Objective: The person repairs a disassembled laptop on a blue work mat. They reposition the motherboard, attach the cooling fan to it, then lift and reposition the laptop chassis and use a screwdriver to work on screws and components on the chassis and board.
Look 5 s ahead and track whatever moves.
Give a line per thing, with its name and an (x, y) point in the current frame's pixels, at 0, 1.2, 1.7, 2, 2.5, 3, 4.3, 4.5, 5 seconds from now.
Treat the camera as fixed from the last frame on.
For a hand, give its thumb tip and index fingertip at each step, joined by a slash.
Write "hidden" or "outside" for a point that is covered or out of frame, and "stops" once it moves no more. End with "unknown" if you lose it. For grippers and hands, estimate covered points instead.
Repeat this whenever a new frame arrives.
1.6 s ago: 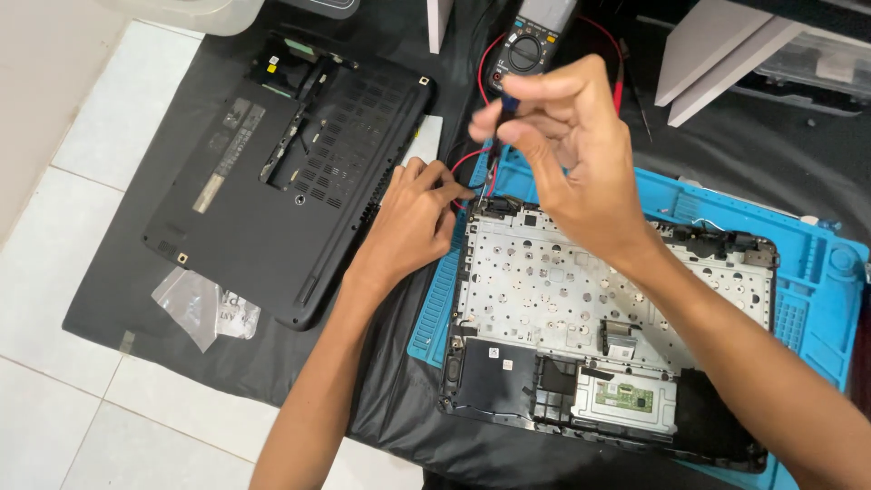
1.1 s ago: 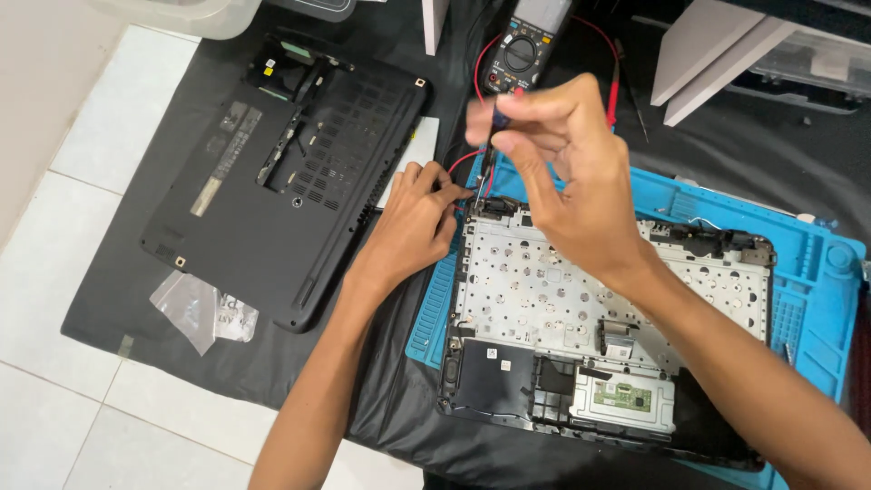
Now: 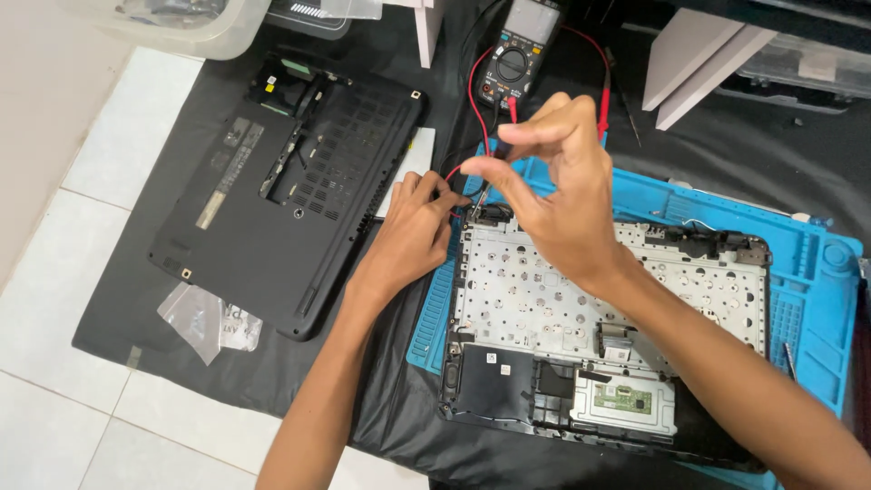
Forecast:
black precision screwdriver with blue cap: (495, 163) (483, 161) (630, 140) (743, 123) (834, 128) outside (693, 175) (693, 180) (681, 183)
left hand: (442, 226)/(465, 200) (440, 225)/(461, 200) (439, 217)/(453, 201) (474, 196)/(492, 180) (570, 167)/(583, 154) (561, 171)/(568, 157) (512, 220)/(511, 198) (512, 218)/(510, 195) (518, 226)/(519, 204)
right hand: (482, 164)/(517, 123) (477, 164)/(502, 125) (467, 197)/(467, 170) (767, 115)/(849, 48) (858, 117)/outside outside (752, 161)/(794, 149) (752, 164)/(797, 150) (718, 169)/(778, 157)

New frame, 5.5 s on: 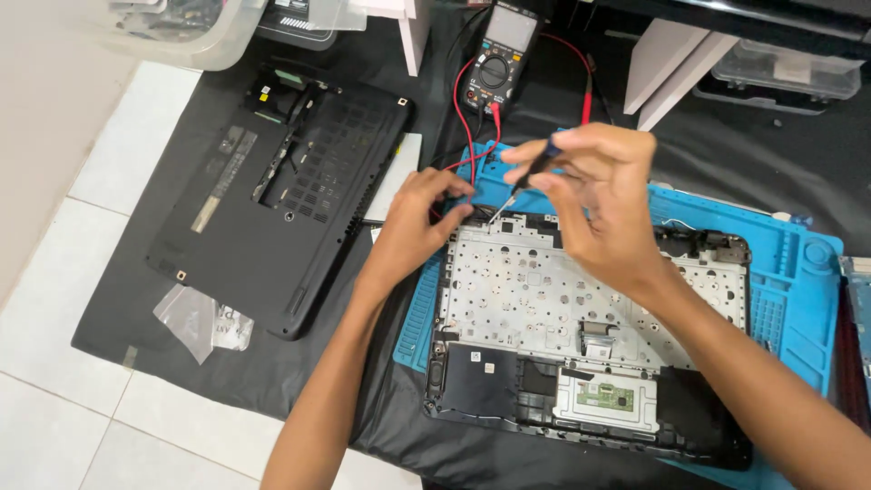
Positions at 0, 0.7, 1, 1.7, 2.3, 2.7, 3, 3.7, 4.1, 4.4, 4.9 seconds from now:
black precision screwdriver with blue cap: (525, 178) (499, 174) (500, 174) (507, 169) (489, 169) (504, 165) (497, 164) (506, 177) (657, 142) (653, 150) (650, 170)
left hand: (469, 212)/(467, 193) (470, 222)/(472, 204) (472, 226)/(472, 205) (472, 227)/(474, 204) (473, 228)/(476, 204) (471, 226)/(476, 202) (472, 227)/(474, 203) (472, 223)/(478, 201) (473, 216)/(476, 192) (486, 231)/(506, 193) (520, 237)/(511, 203)
right hand: (545, 174)/(576, 138) (513, 175)/(525, 136) (514, 171)/(528, 128) (499, 163)/(534, 131) (492, 167)/(502, 137) (494, 174)/(528, 132) (489, 175)/(524, 130) (513, 189)/(534, 141) (662, 147)/(695, 122) (662, 154)/(689, 131) (677, 166)/(708, 134)

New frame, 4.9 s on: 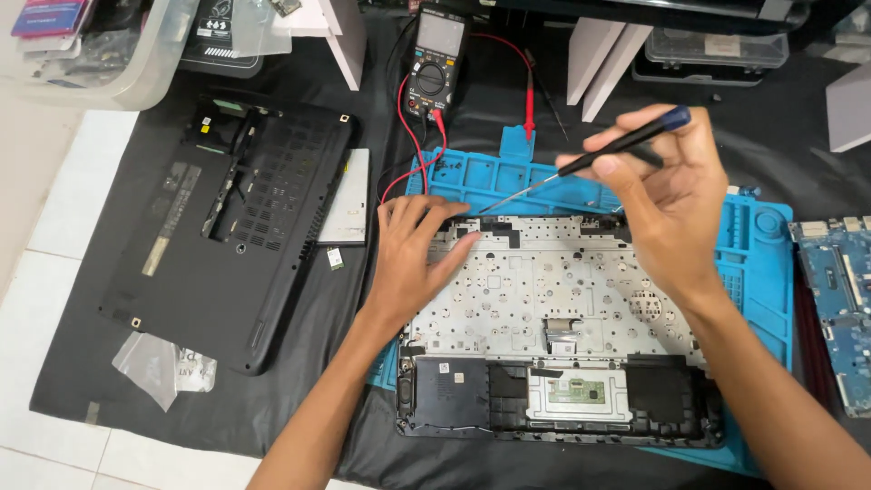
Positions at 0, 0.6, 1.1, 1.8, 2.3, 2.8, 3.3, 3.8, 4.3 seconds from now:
black precision screwdriver with blue cap: (582, 163) (575, 171) (585, 172) (808, 165) (775, 174) (759, 171) (767, 164) (766, 171) (752, 170)
left hand: (475, 240)/(463, 209) (463, 232)/(466, 218) (459, 228)/(464, 220) (549, 280)/(557, 231) (633, 281)/(651, 232) (633, 276)/(657, 230) stops
right hand: (606, 156)/(628, 125) (587, 173)/(615, 142) (601, 174)/(633, 149) (819, 168)/outside (786, 177)/outside (752, 186)/(810, 148) (762, 175)/(825, 137) (778, 166)/(843, 129) (770, 168)/(833, 132)

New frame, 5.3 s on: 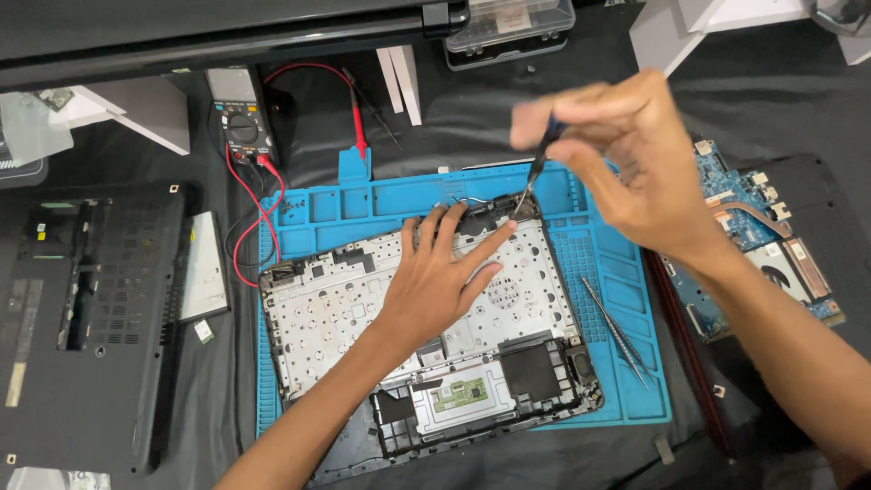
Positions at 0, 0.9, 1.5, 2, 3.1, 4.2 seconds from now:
black precision screwdriver with blue cap: (539, 162) (540, 153) (412, 164) (417, 167) (637, 184) (576, 166)
left hand: (500, 269)/(511, 224) (425, 233)/(426, 226) (361, 208)/(340, 213) (368, 221)/(362, 209) (475, 235)/(488, 240) (528, 275)/(526, 222)
right hand: (551, 162)/(580, 116) (540, 172)/(568, 115) (422, 165)/(427, 140) (431, 166)/(438, 138) (663, 181)/(698, 161) (587, 170)/(625, 117)

